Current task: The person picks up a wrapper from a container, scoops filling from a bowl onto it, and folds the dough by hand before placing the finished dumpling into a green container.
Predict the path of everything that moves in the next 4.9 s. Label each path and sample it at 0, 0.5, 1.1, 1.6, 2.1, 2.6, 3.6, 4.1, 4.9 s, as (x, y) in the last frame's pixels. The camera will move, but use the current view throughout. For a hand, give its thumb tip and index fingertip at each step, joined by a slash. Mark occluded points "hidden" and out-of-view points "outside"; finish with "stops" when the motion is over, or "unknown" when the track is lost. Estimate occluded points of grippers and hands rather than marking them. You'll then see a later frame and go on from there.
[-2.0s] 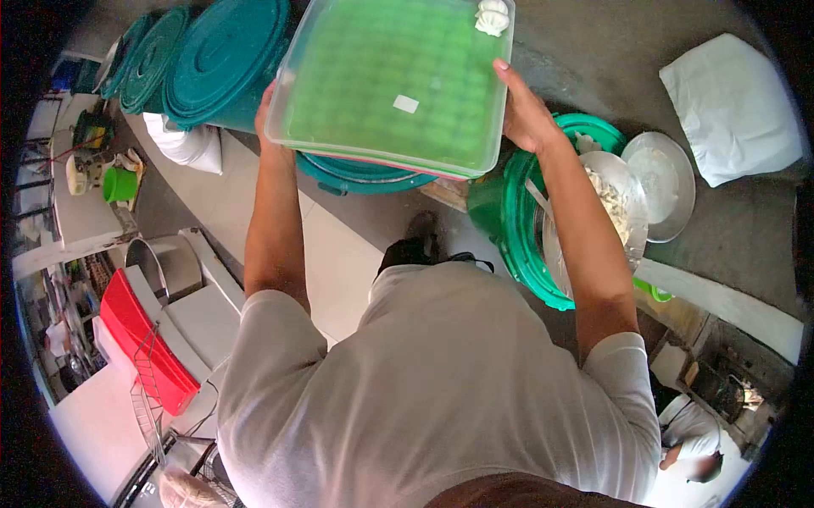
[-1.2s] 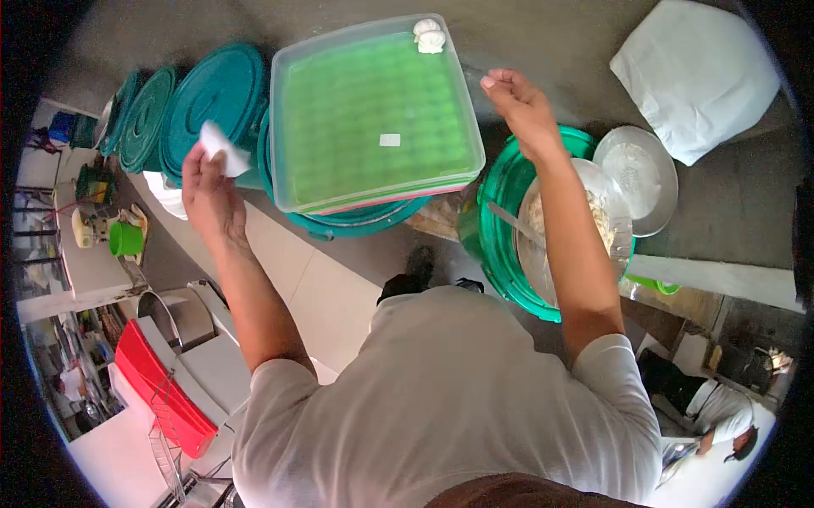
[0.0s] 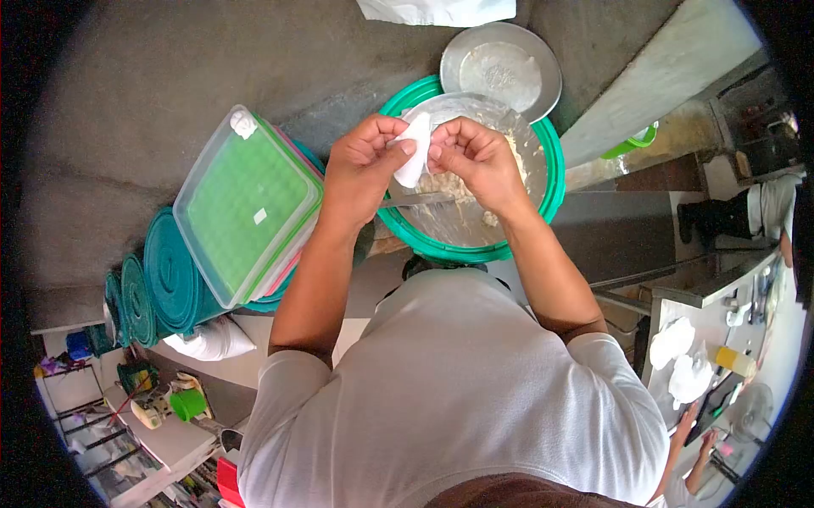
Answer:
white dumpling wrapper: (412, 150) (415, 153) (495, 173) (571, 194) (569, 213) (554, 250) (535, 247) (530, 237) (498, 207)
flat metal spatula: (418, 199) (418, 199) (443, 190) (466, 181) (460, 200) (468, 214) (504, 245) (457, 206) (376, 220)
left hand: (414, 143)/(413, 131) (404, 141)/(403, 128) (428, 176)/(428, 150) (434, 188)/(447, 182) (438, 205)/(450, 197) (439, 224)/(450, 219) (456, 247)/(477, 235) (427, 221)/(443, 211) (491, 256)/(493, 200)
right hand: (429, 150)/(433, 141) (442, 146)/(437, 141) (526, 154)/(500, 144) (608, 185)/(584, 174) (605, 201)/(579, 193) (583, 230)/(560, 229) (572, 230)/(546, 222) (559, 219)/(534, 214) (514, 239)/(518, 188)

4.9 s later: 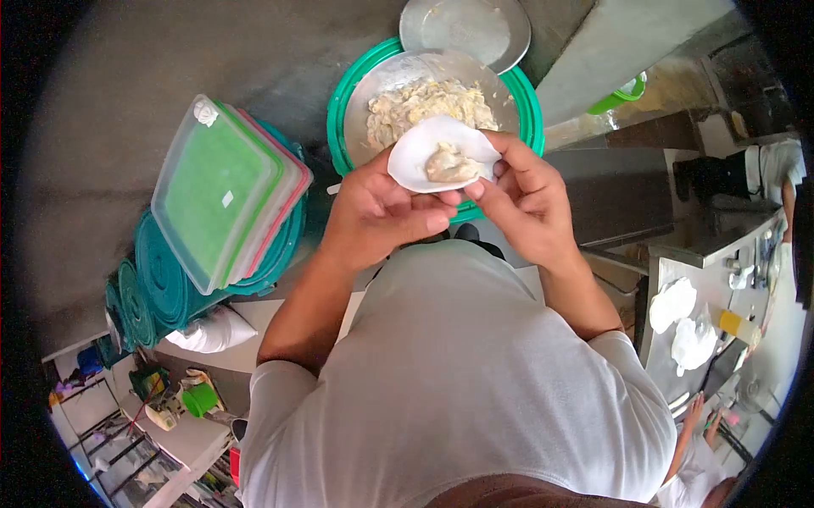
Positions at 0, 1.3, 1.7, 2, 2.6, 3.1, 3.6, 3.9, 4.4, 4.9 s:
white dumpling wrapper: (443, 156) (495, 168) (495, 146) (488, 127) (486, 129) (500, 135) (503, 126) (512, 123) (520, 119) (526, 121)
left hand: (438, 211)/(439, 149) (531, 190)/(514, 137) (519, 163)/(499, 118) (506, 139)/(476, 94) (514, 147)/(494, 104) (529, 157)/(519, 117) (521, 138)/(507, 103) (532, 148)/(522, 115) (517, 124)/(503, 98) (518, 119)/(511, 105)
right hand: (465, 191)/(465, 133) (537, 168)/(541, 147) (528, 168)/(531, 121) (528, 165)/(536, 105) (527, 131)/(525, 112) (533, 135)/(533, 117) (535, 141)/(533, 124) (540, 132)/(538, 118) (536, 129)/(535, 110) (536, 124)/(535, 111)

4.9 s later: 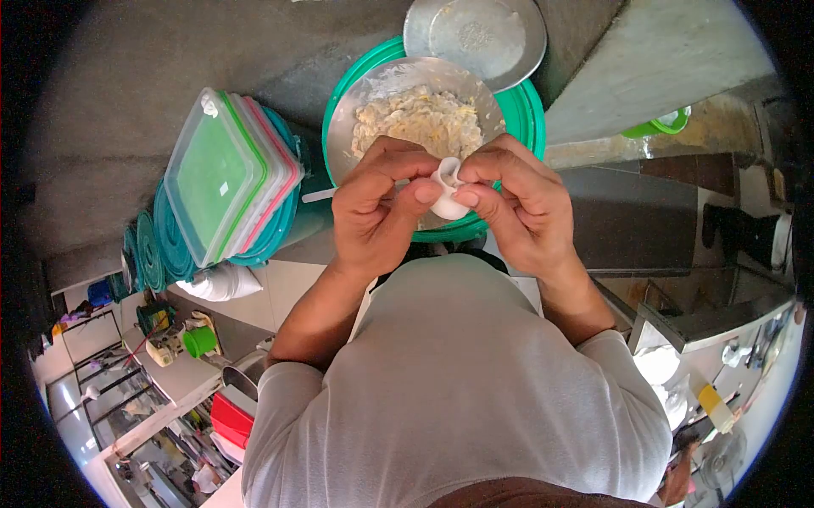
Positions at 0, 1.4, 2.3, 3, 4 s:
white dumpling wrapper: (449, 189) (370, 199) (256, 174) (184, 161) (208, 113)
left hand: (438, 187)/(434, 169) (357, 176)/(392, 176) (253, 187)/(253, 152) (186, 165)/(179, 144) (214, 117)/(203, 99)
right hand: (463, 192)/(464, 176) (388, 203)/(379, 182) (260, 156)/(280, 170) (186, 140)/(207, 149) (236, 155)/(241, 141)

